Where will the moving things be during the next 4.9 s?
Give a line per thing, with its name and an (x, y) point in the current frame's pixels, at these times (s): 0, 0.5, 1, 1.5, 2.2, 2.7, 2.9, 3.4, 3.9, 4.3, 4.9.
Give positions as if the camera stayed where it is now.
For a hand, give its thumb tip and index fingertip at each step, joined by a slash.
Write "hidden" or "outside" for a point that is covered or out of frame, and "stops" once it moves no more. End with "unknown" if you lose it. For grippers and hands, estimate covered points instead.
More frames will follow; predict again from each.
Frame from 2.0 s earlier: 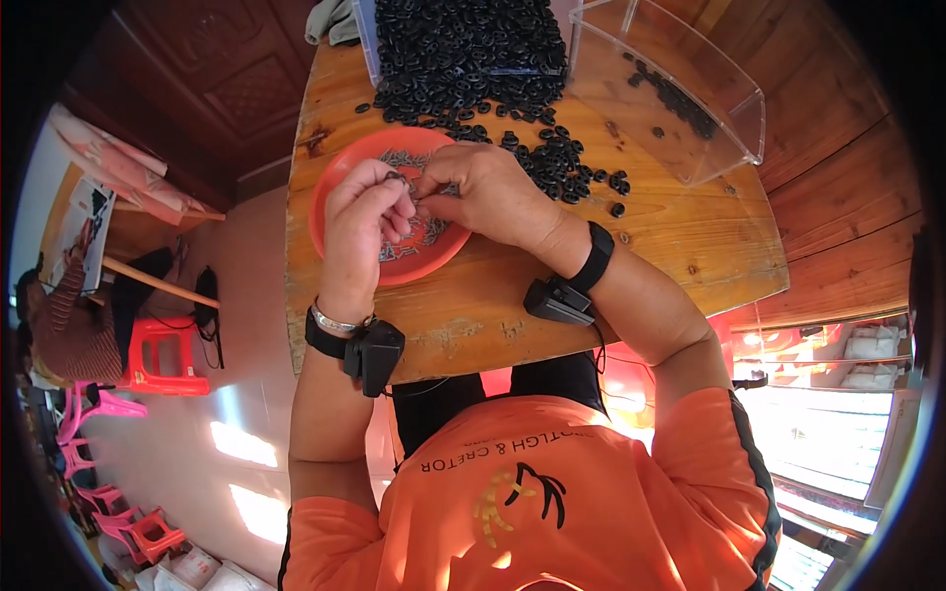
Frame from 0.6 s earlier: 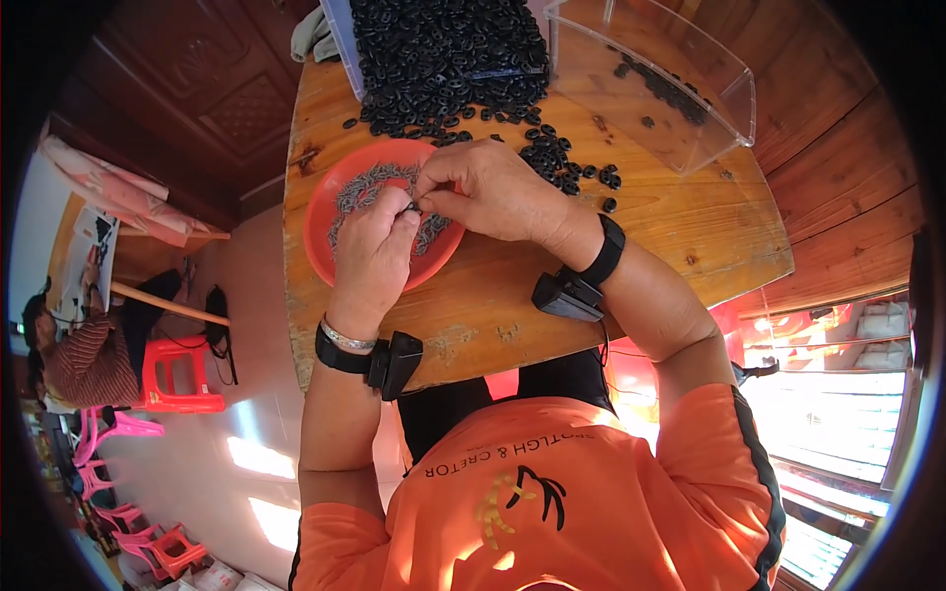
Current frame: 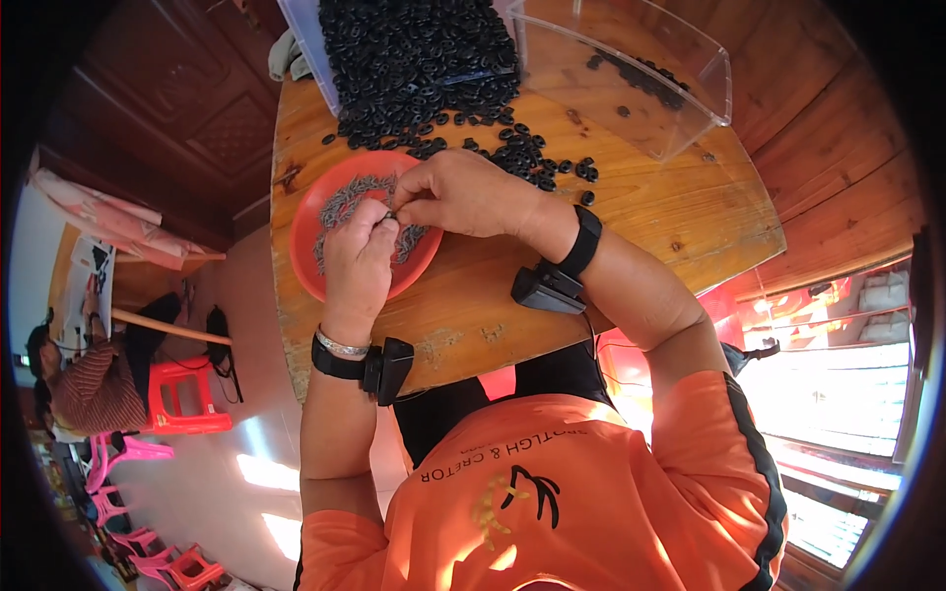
small black plastic insert: (389, 216) (370, 206) (372, 208) (375, 208) (376, 208) (366, 206) (359, 204) (360, 209) (327, 197) stops
black oval plastic shell: hidden hidden hidden (460, 176) (434, 166) (386, 199) (382, 198) (386, 223) (391, 246) (392, 243) (375, 228)
left hand: (390, 222)/(391, 229) (368, 212)/(378, 219) (372, 216)/(378, 223) (373, 216)/(382, 223) (373, 214)/(383, 222) (356, 210)/(375, 212) (349, 207)/(366, 213) (352, 211)/(369, 215) (322, 203)/(335, 202) stops
right hand: (412, 217)/(405, 207) (514, 126)/(513, 125) (471, 177)/(476, 164) (472, 187)/(464, 171) (445, 181)/(436, 170) (395, 200)/(377, 191) (397, 198)/(377, 187) (394, 212)/(382, 207) (410, 212)/(400, 199) (409, 250)/(394, 239) (390, 236)/(381, 221)

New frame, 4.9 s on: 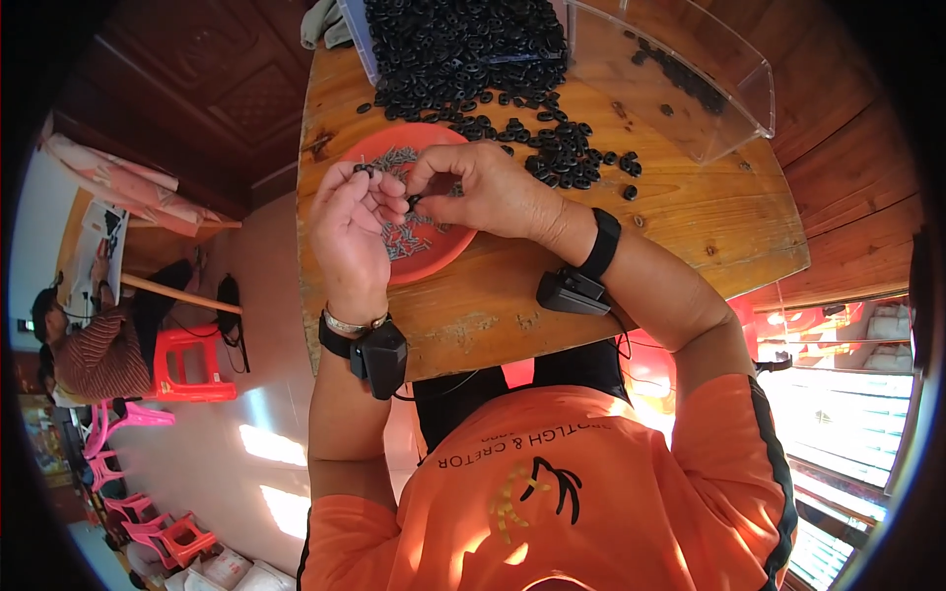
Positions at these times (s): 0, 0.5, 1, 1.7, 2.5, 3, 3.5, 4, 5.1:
small black plastic insert: (364, 168) (342, 170) (344, 170) (410, 177) (417, 182) (413, 182) (414, 182) (416, 184) hidden
black oval plastic shell: (414, 201) (404, 191) (405, 187) (429, 159) (429, 162) (421, 172) stops
left hand: (356, 174)/(372, 176) (331, 177)/(345, 173) (334, 177)/(350, 174) (409, 182)/(415, 190) (418, 187)/(422, 197) (415, 188)/(419, 197) (419, 189)/(424, 200) (420, 190)/(420, 201) (409, 185)/(414, 200)
right hand: (427, 212)/(419, 195) (411, 202)/(404, 183) (411, 204)/(395, 179) (442, 160)/(431, 150) (441, 162)/(428, 154) (433, 172)/(422, 163) (435, 171)/(417, 160) (435, 173)/(419, 164) (426, 192)/(411, 167)

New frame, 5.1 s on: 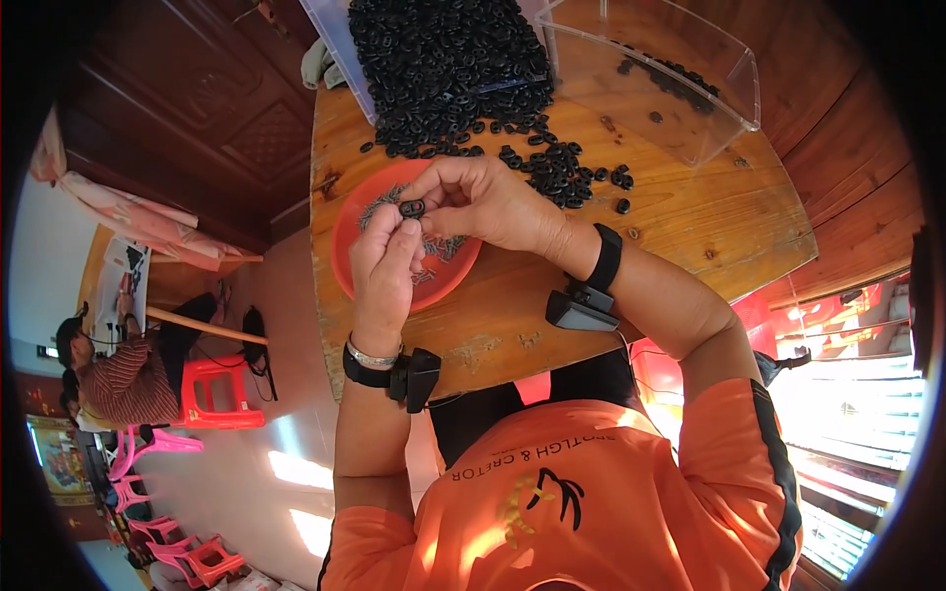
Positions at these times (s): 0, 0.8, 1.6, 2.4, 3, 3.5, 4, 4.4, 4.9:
black oval plastic shell: (412, 208) (410, 213) (407, 217) (412, 213) (407, 213) (416, 210) (428, 219) hidden hidden
left hand: (408, 221)/(415, 234) (415, 225)/(403, 216) (415, 227)/(407, 216) (413, 219)/(419, 210) (413, 225)/(404, 214) (406, 216)/(416, 227) (411, 213)/(430, 224) stops
right hand: (423, 226)/(408, 205) (430, 224)/(398, 205) (425, 228)/(399, 211) (426, 215)/(406, 208) (423, 222)/(396, 204) (425, 224)/(403, 210) (428, 233)/(402, 202) (437, 236)/(433, 223) (436, 239)/(440, 224)

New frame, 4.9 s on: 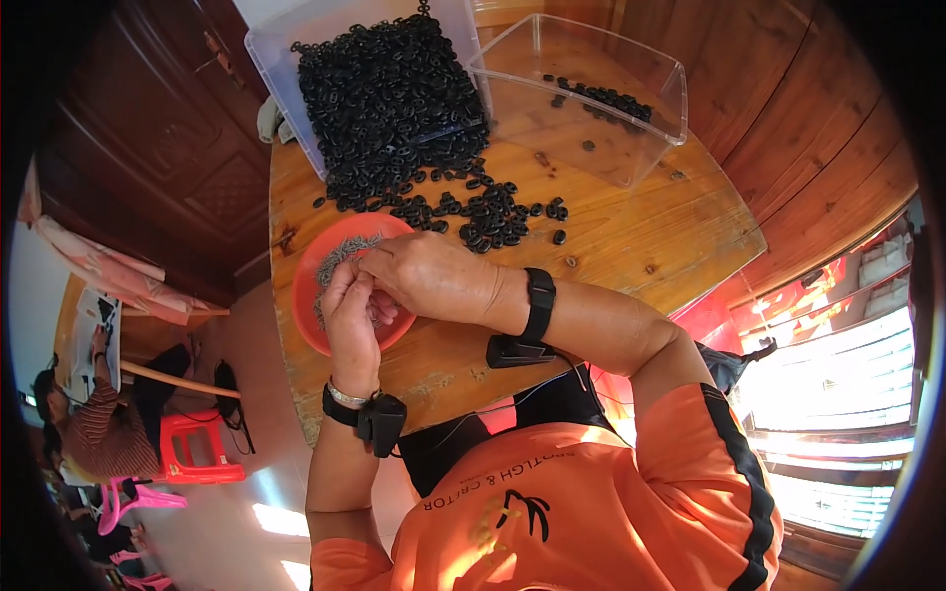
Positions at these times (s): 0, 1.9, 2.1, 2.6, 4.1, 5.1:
left hand: (360, 269)/(377, 270) (361, 265)/(372, 268) (372, 267)/(381, 270) (362, 267)/(368, 272) (348, 266)/(355, 270) (365, 270)/(372, 276)
right hand: (385, 288)/(386, 273) (442, 227)/(438, 221) (395, 237)/(389, 232) (373, 251)/(363, 246) (370, 244)/(372, 250) (373, 253)/(382, 252)

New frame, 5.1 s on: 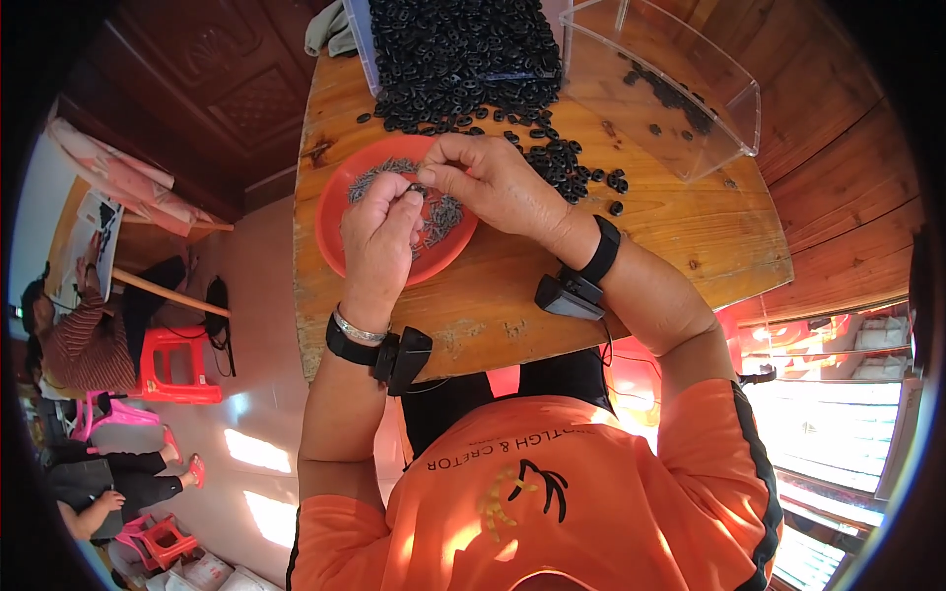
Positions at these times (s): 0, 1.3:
small black plastic insert: (417, 189) (397, 182)
left hand: (413, 194)/(418, 202) (394, 187)/(402, 191)
right hand: (427, 177)/(435, 178) (535, 136)/(539, 130)

